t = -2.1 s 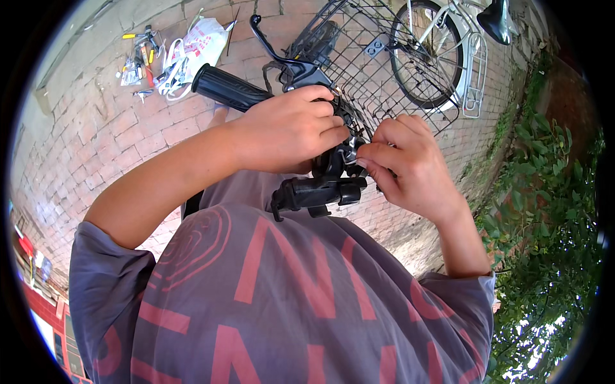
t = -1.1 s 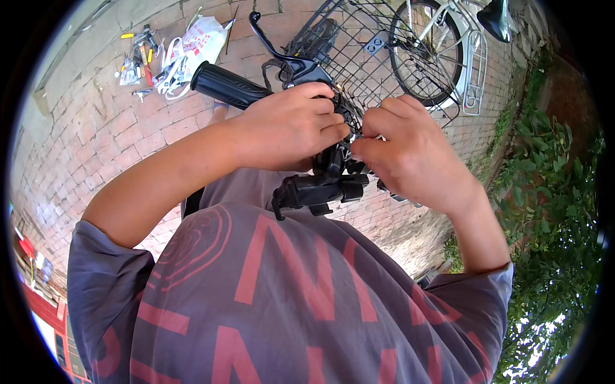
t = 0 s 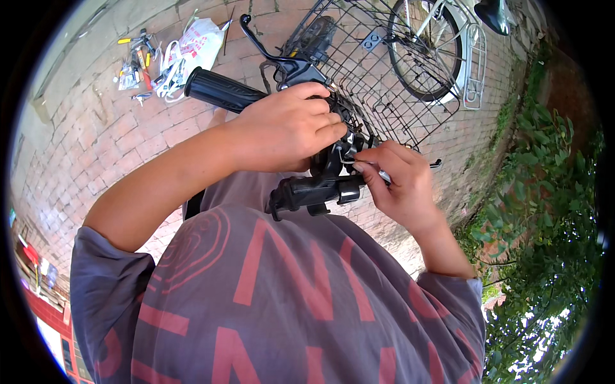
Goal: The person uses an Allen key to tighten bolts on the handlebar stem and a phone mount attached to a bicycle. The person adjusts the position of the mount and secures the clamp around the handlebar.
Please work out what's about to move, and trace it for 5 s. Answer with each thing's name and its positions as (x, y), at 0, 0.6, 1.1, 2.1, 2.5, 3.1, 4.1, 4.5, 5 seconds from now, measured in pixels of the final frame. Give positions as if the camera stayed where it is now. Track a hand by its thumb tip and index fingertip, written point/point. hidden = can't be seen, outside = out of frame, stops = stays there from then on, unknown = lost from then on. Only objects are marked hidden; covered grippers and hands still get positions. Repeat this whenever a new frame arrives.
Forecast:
silver L-shaped Allen key: (359, 164) (355, 174) (360, 160) (359, 156) (355, 169) (364, 168) (364, 156) (366, 160) (359, 150)
left hand: (300, 158)/(342, 129) (308, 151)/(339, 129) (303, 155)/(343, 130) (310, 157)/(339, 131) (302, 157)/(341, 129) (313, 147)/(336, 132) (318, 145)/(338, 130) (308, 154)/(342, 130) (306, 156)/(341, 129)
right hand: (361, 164)/(363, 161) (362, 176)/(360, 172) (379, 158)/(380, 154) (377, 150)/(376, 146) (361, 172)/(360, 169) (366, 180)/(362, 174) (391, 154)/(382, 149) (385, 157)/(382, 154) (387, 149)/(378, 144)

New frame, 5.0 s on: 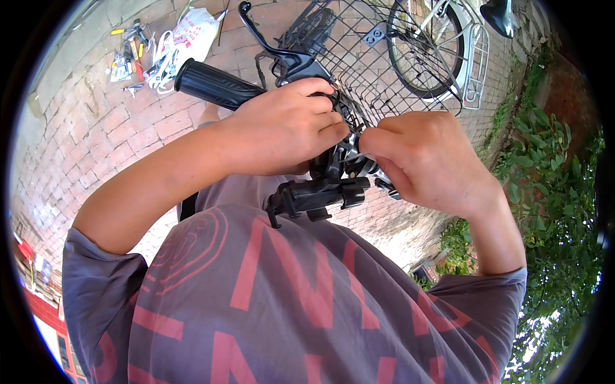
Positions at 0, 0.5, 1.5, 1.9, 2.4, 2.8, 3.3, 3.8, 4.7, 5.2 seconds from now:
silver L-shaped Allen key: (357, 156) (360, 160) (351, 166) (349, 165) (348, 163) (347, 164) (348, 170) (347, 169) (348, 180) (357, 186)
left hand: (300, 158)/(338, 130) (300, 159)/(341, 131) (310, 144)/(341, 130) (303, 150)/(340, 129) (317, 142)/(332, 131) (316, 144)/(333, 131) (311, 147)/(337, 130) (305, 148)/(339, 129) (305, 151)/(334, 130) (291, 154)/(332, 128)
right hand: (387, 156)/(378, 151) (388, 158)/(382, 153) (364, 167)/(381, 164) (360, 164)/(378, 162) (359, 163)/(377, 161) (361, 164)/(376, 160) (361, 172)/(360, 167) (363, 171)/(361, 169) (364, 196)/(359, 168) (362, 195)/(356, 181)

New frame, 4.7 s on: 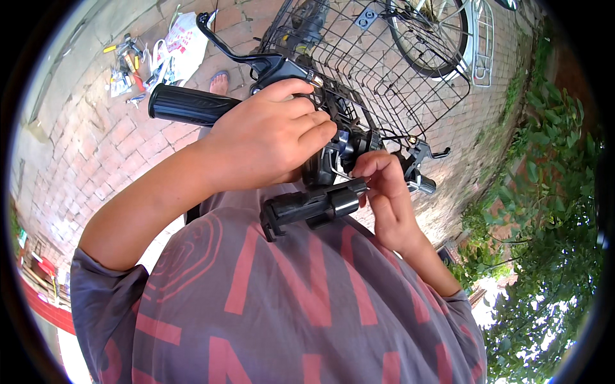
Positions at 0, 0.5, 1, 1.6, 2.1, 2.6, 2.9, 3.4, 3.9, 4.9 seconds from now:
silver L-shaped Allen key: (349, 179) (360, 183) (394, 180) (348, 166) (342, 164) (341, 161) (343, 162) (343, 161) stops
left hand: (300, 152)/(326, 128) (287, 157)/(325, 126) (277, 146)/(332, 124) (288, 157)/(331, 128) stops
right hand: (368, 194)/(359, 166) (367, 191)/(358, 179) (392, 182)/(398, 179) (365, 165)/(365, 162) (359, 164)/(360, 162) (358, 156)/(359, 152) (362, 162)/(365, 161) (362, 160)/(362, 153) (361, 159)/(365, 157) (357, 148)/(362, 143)

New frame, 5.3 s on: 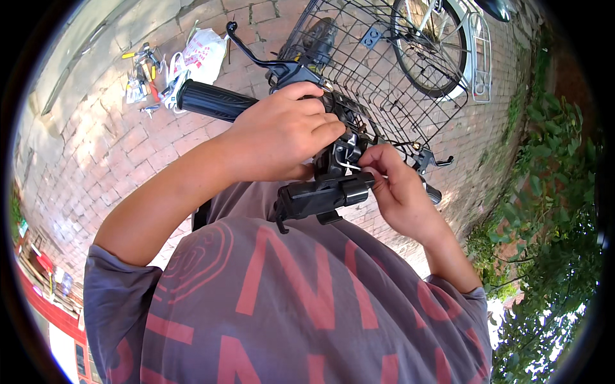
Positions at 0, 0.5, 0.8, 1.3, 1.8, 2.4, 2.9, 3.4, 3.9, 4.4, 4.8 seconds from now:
silver L-shaped Allen key: (354, 167) (368, 163) (361, 157) (360, 156) (359, 149) (355, 143) (360, 152) (361, 161) (359, 158) (344, 176) (376, 164)
right hand: (362, 174)/(364, 161) (385, 166)/(386, 160) (380, 156)/(381, 153) (383, 154)/(381, 148) (376, 144)/(375, 140) (372, 136)/(374, 132) (384, 148)/(381, 142) (380, 161)/(378, 158) (381, 157)/(381, 155) (352, 191)/(348, 179) (385, 170)/(384, 162)

